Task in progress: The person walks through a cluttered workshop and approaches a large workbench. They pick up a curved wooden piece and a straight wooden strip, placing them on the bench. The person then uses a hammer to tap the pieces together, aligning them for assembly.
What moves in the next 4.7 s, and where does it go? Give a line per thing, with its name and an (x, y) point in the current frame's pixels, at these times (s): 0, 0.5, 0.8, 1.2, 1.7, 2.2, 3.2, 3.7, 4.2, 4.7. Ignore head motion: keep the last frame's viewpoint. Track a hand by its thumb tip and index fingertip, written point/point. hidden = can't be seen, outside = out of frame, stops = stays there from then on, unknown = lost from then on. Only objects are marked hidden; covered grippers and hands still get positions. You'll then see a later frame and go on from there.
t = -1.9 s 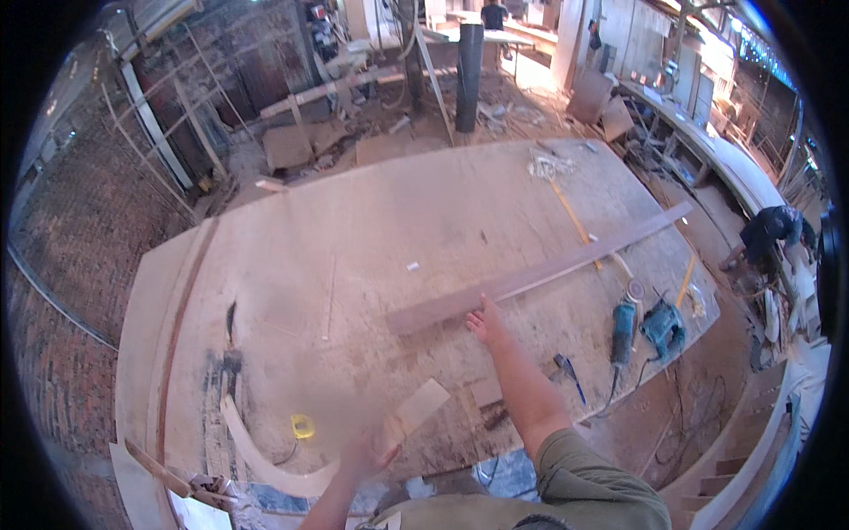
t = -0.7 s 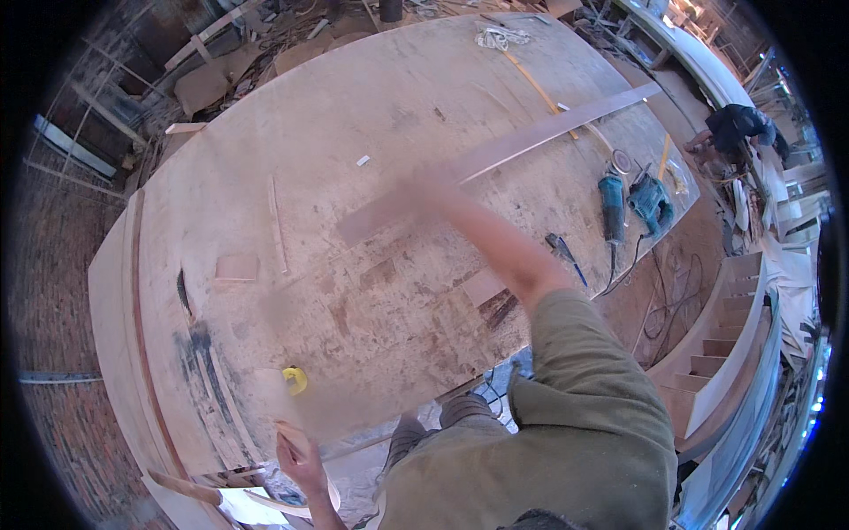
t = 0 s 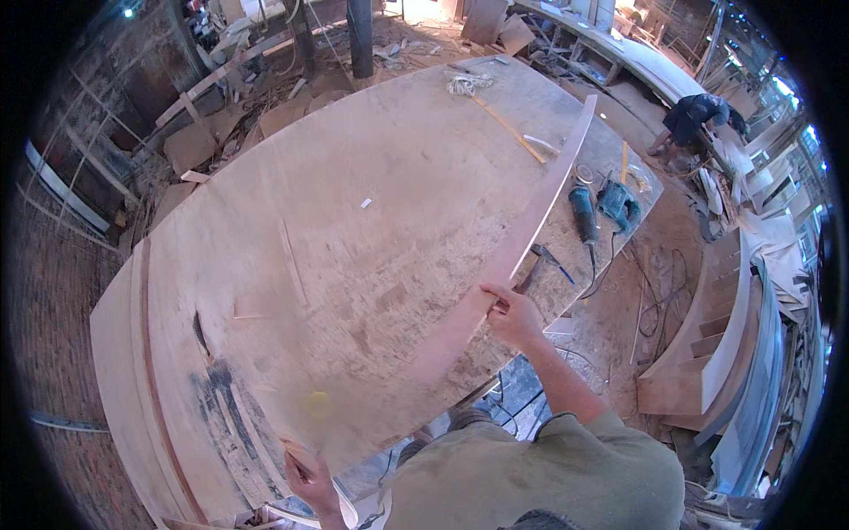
curved pale wooden piece: (345, 510) (324, 511) outside outside outside (297, 521) (303, 451) stops
long straight reddish wooden strip: (527, 232) (538, 223) (506, 221) (432, 218) (424, 226) (424, 226) (435, 219) (414, 233) stops
yellow tape measure: (317, 403) (317, 403) (317, 403) (317, 403) (318, 406) (447, 383) (491, 255) stops
left hand: (321, 459)/(286, 450) (327, 473)/(295, 466) (339, 475)/(307, 468) (339, 492)/(301, 492) (334, 494)/(294, 491) (349, 451)/(316, 429) (368, 386)/(337, 371) (377, 360)/(352, 346) stops
right hand: (490, 309)/(484, 281) (490, 281)/(528, 273) (459, 261)/(491, 249) (412, 259)/(420, 239) (334, 412)/(311, 400) (441, 395)/(439, 368) (408, 309)/(382, 291) (390, 335)/(370, 327) (386, 339)/(364, 327) (384, 342)/(365, 331)

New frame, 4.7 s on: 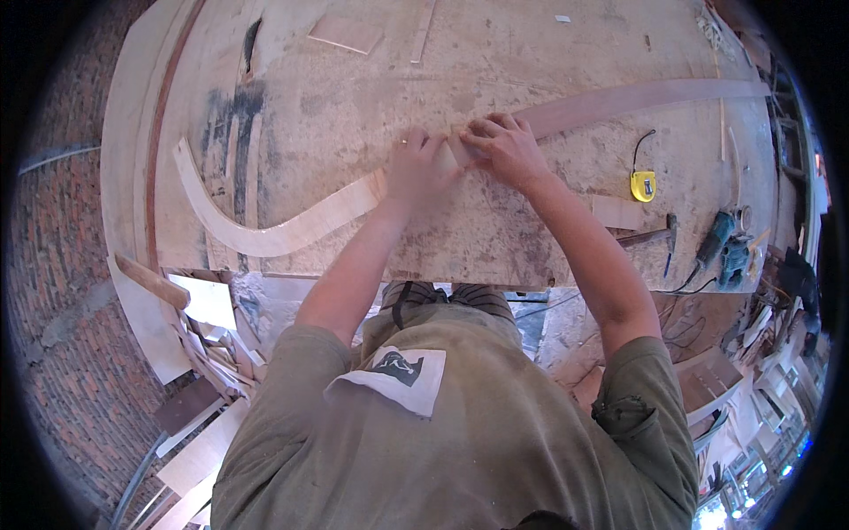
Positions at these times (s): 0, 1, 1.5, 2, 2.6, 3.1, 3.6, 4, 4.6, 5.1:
curved pale wooden piece: (304, 228) (299, 230) (300, 232) (290, 235) (266, 241) (248, 241) (244, 238) (238, 237) (279, 240) (276, 239)
long straight reddish wooden strip: (617, 101) (641, 95) (587, 109) stops
thin short wooden stick: (423, 29) (423, 29) (431, 4) (549, 173) (491, 168) (484, 166) (485, 164) (485, 164) (486, 165) (477, 167)
left hand: (459, 171)/(444, 136) (447, 159)/(458, 142) (449, 163)/(456, 144) (447, 157)/(457, 141) (446, 154)/(454, 134) (449, 156)/(462, 141) (445, 160)/(458, 140) (441, 163)/(456, 140) (423, 163)/(458, 140) (430, 151)/(456, 143)
right hand: (477, 164)/(465, 137) (471, 136)/(465, 118) (413, 46)/(430, 40) (474, 218)/(499, 202) (432, 193)/(480, 178) (428, 196)/(474, 179) stops

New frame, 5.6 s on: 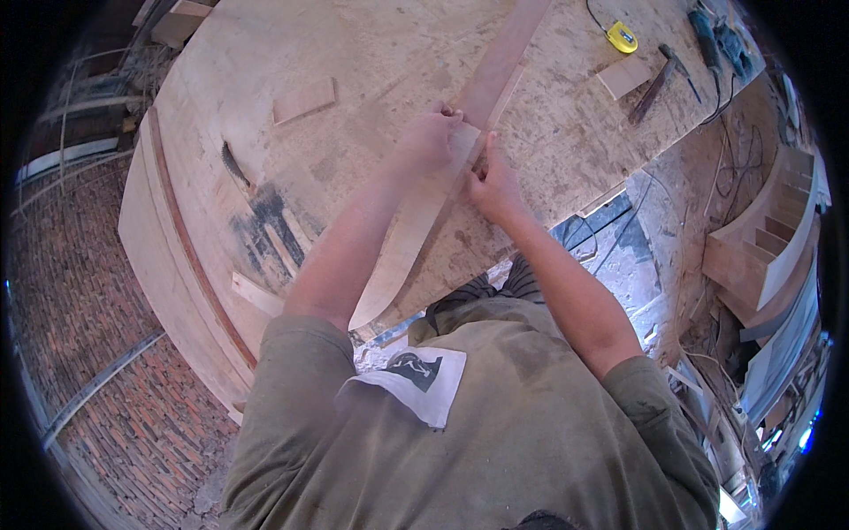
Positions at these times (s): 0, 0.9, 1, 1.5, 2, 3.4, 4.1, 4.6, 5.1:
curved pale wooden piece: (377, 294) (383, 292) (384, 292) (385, 291) (381, 295) (387, 291) (399, 283) stops

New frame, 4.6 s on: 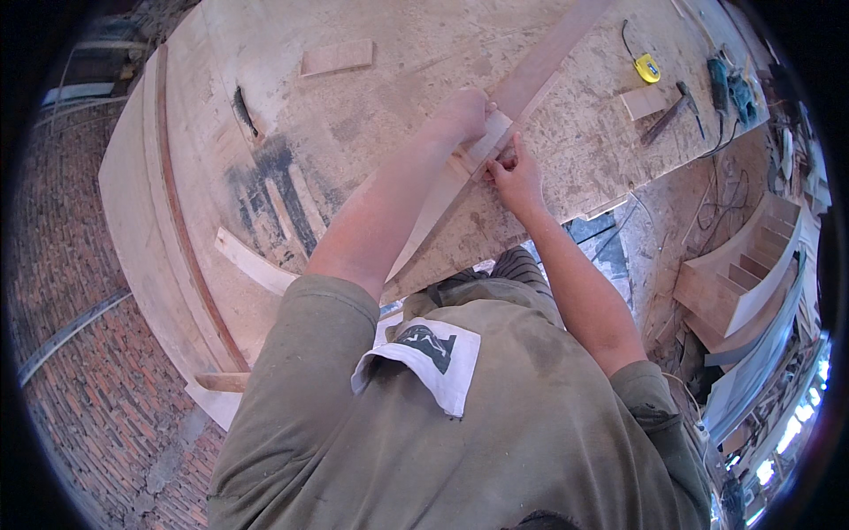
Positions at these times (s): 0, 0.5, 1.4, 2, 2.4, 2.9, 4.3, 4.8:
curved pale wooden piece: (402, 258) (402, 257) (392, 259) (384, 263) (380, 266) (382, 264) (311, 293) (378, 303)
thin short wooden stick: (520, 122) (520, 121) (521, 112) (523, 108) (520, 113) (544, 110) (559, 135) (553, 121)
left hand: (476, 123)/(492, 109) (480, 118)/(491, 109) (475, 122)/(483, 108) (480, 118)/(480, 107) (480, 121)/(483, 107) (482, 114)/(478, 112) (467, 166)/(441, 145) (530, 202)/(513, 173)
right hand: (492, 164)/(518, 135) (492, 162)/(517, 134) (482, 165)/(515, 134) (477, 158)/(521, 124) (474, 189)/(492, 132) (518, 169)/(533, 137) (533, 182)/(554, 153) (620, 224)/(631, 212)

